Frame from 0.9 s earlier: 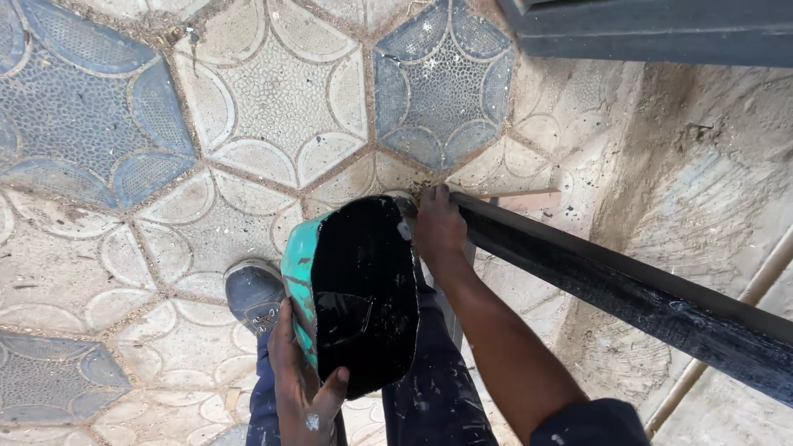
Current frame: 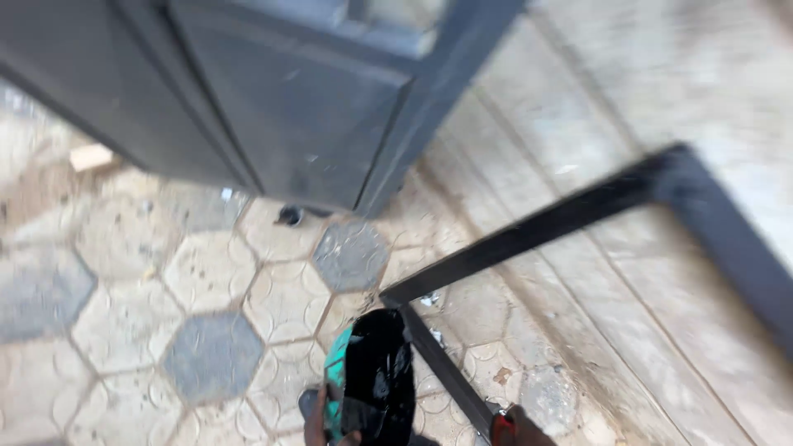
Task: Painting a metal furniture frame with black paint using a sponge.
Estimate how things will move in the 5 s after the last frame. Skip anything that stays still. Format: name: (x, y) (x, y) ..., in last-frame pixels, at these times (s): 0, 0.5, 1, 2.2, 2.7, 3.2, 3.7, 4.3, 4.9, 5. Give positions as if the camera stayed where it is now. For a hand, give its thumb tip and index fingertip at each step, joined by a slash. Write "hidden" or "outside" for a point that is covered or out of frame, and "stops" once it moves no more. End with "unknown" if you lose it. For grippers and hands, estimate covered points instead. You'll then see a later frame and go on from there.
green cut plastic paint container: (370, 375) outside outside outside outside outside outside outside outside outside
left hand: (352, 433)/(319, 386) outside outside outside outside unknown

